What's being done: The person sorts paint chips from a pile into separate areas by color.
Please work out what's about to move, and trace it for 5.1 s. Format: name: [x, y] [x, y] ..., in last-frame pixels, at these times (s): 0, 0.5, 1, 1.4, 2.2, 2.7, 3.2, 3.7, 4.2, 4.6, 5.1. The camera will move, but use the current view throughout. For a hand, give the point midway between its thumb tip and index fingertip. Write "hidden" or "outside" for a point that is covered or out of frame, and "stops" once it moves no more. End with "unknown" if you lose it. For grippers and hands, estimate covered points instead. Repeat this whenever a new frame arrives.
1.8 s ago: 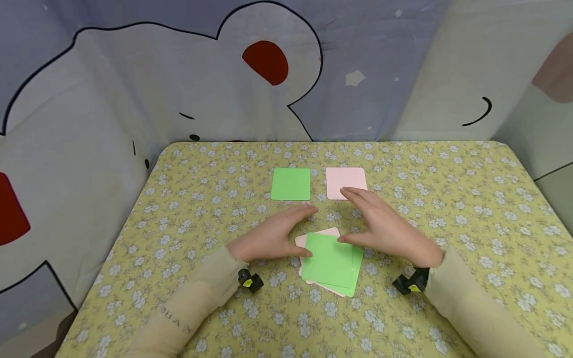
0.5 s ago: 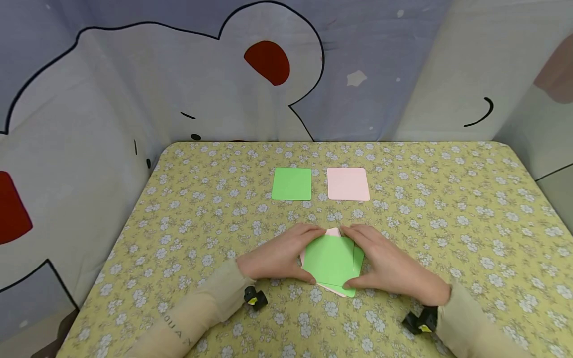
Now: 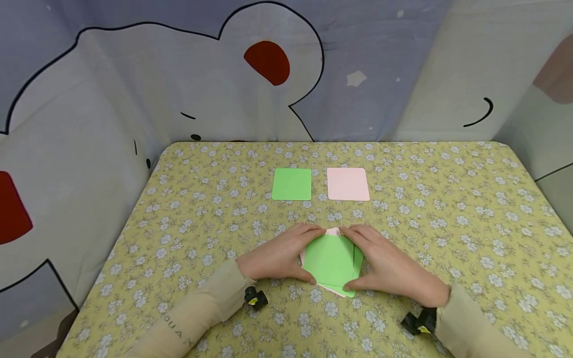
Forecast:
green paint chip: [329, 260] [328, 258] [326, 251] [324, 244] [314, 222] [306, 205] [297, 183] [293, 176] [291, 182] stops
left hand: [318, 253] [318, 252] [316, 248] [314, 241] [303, 221] [296, 204] [288, 182] [284, 176] [283, 181] stops
right hand: [337, 256] [338, 256] [337, 250] [332, 243] [322, 222] [314, 204] [305, 183] [299, 177] [296, 181] [297, 182] [304, 183]

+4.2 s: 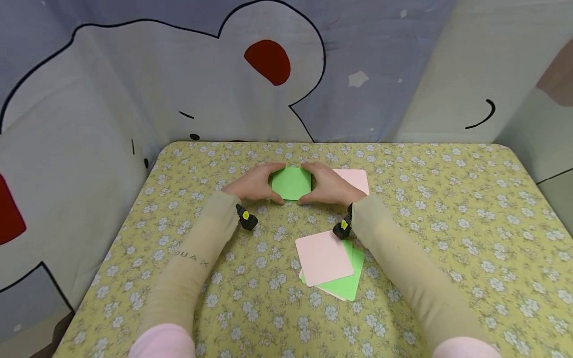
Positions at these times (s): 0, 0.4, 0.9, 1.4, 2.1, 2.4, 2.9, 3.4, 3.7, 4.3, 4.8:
left hand: [283, 182] [282, 183] [283, 186] [292, 197] [305, 217] [308, 226] [313, 242] [314, 255] stops
right hand: [296, 182] [297, 183] [305, 184] [312, 191] [324, 207] [328, 216] [330, 231] [331, 248] [330, 249] [330, 252] [332, 257]

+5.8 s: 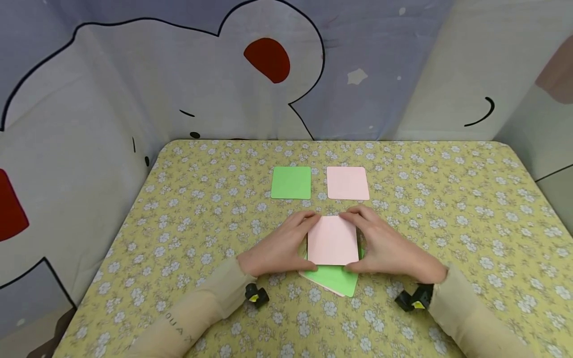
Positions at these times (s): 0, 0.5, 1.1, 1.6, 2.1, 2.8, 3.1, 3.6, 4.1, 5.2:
pink paint chip: [333, 240] [338, 231] [343, 213] [348, 195] [350, 174] [349, 182] stops
left hand: [316, 239] [322, 229] [327, 212] [331, 195] [334, 175] [335, 181] [335, 182] [336, 182] [335, 185] [328, 205]
right hand: [338, 239] [344, 231] [352, 214] [357, 194] [358, 175] [354, 181] [354, 181] [354, 181] [356, 185] [352, 204]

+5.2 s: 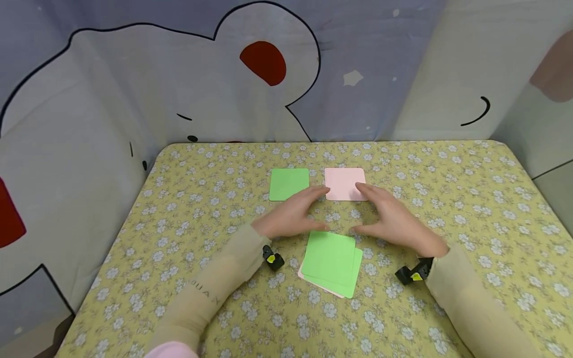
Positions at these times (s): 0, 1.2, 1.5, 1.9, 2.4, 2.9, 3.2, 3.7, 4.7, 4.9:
green paint chip: [329, 258] [329, 258] [329, 258] [329, 256] [329, 256] [329, 254] [329, 248] [324, 236] [301, 197] [296, 190]
left hand: [326, 206] [319, 247] [320, 249] [321, 249] [321, 249] [321, 251] [320, 245] [313, 233] [290, 196] [286, 190]
right hand: [349, 205] [341, 236] [337, 243] [333, 249] [332, 256] [333, 253] [334, 248] [338, 236] [312, 196] [307, 190]

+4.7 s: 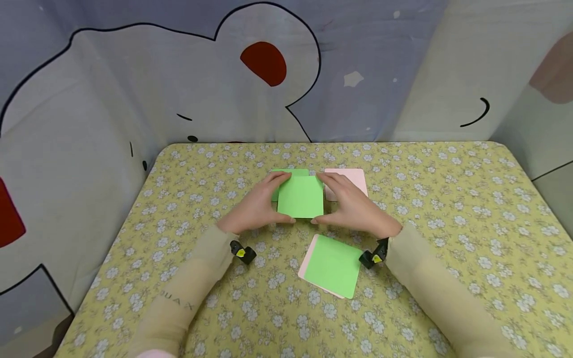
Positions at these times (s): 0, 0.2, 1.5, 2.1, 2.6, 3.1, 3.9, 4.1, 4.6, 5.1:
green paint chip: [301, 197] [296, 191] [289, 185] stops
left hand: [290, 196] [286, 190] [281, 183] [282, 183] [291, 192] [303, 208] [320, 239] [322, 244] [326, 254] [327, 256]
right hand: [312, 196] [307, 190] [296, 184] [299, 184] [310, 188] [324, 196] [342, 218] [344, 226] [343, 246] [341, 254]

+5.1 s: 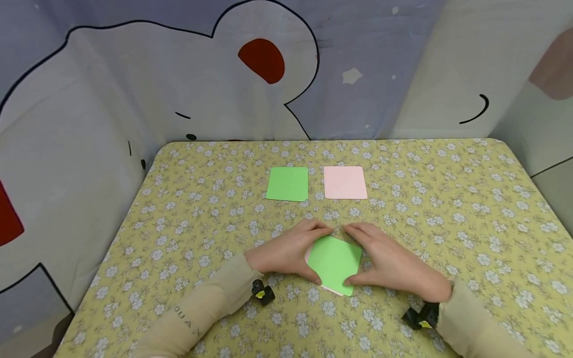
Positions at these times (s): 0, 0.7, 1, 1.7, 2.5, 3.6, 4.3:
green paint chip: [334, 264] [333, 263] [332, 262] [331, 262] [330, 251] [308, 213] [291, 192]
left hand: [326, 254] [325, 257] [324, 257] [323, 257] [319, 246] [296, 211] [280, 191]
right hand: [340, 252] [336, 256] [335, 260] [335, 263] [337, 252] [324, 214] [304, 193]

